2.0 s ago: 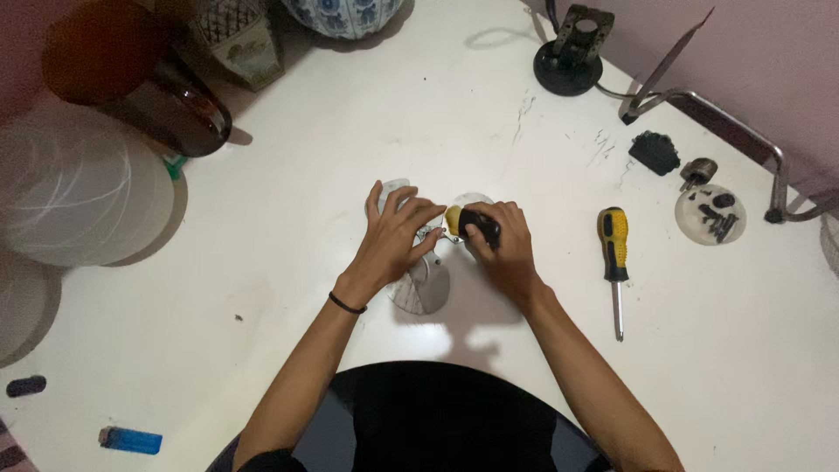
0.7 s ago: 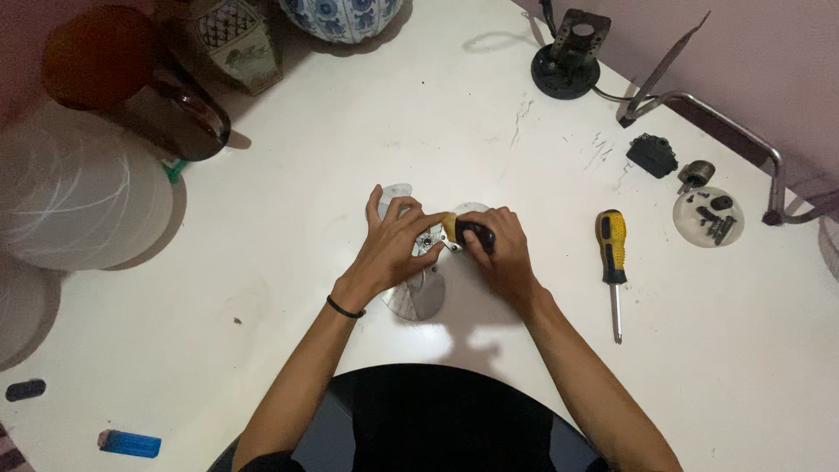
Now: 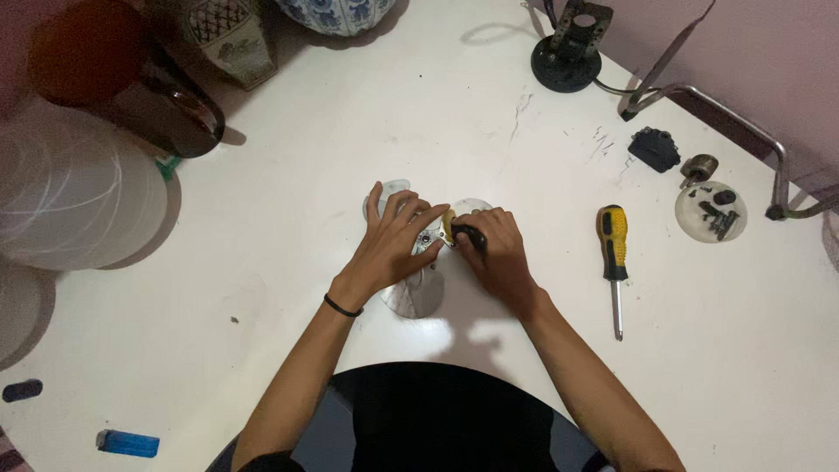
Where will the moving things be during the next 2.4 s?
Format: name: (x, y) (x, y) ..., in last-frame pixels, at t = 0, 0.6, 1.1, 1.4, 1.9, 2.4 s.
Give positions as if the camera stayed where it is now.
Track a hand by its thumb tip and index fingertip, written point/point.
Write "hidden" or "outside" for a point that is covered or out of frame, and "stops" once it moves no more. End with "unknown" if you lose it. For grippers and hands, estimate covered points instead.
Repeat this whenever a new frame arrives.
right hand: (456, 234)/(458, 226) (455, 235)/(458, 220) (466, 225)/(470, 214) (459, 232)/(462, 220) (465, 227)/(466, 216) (468, 225)/(469, 217)

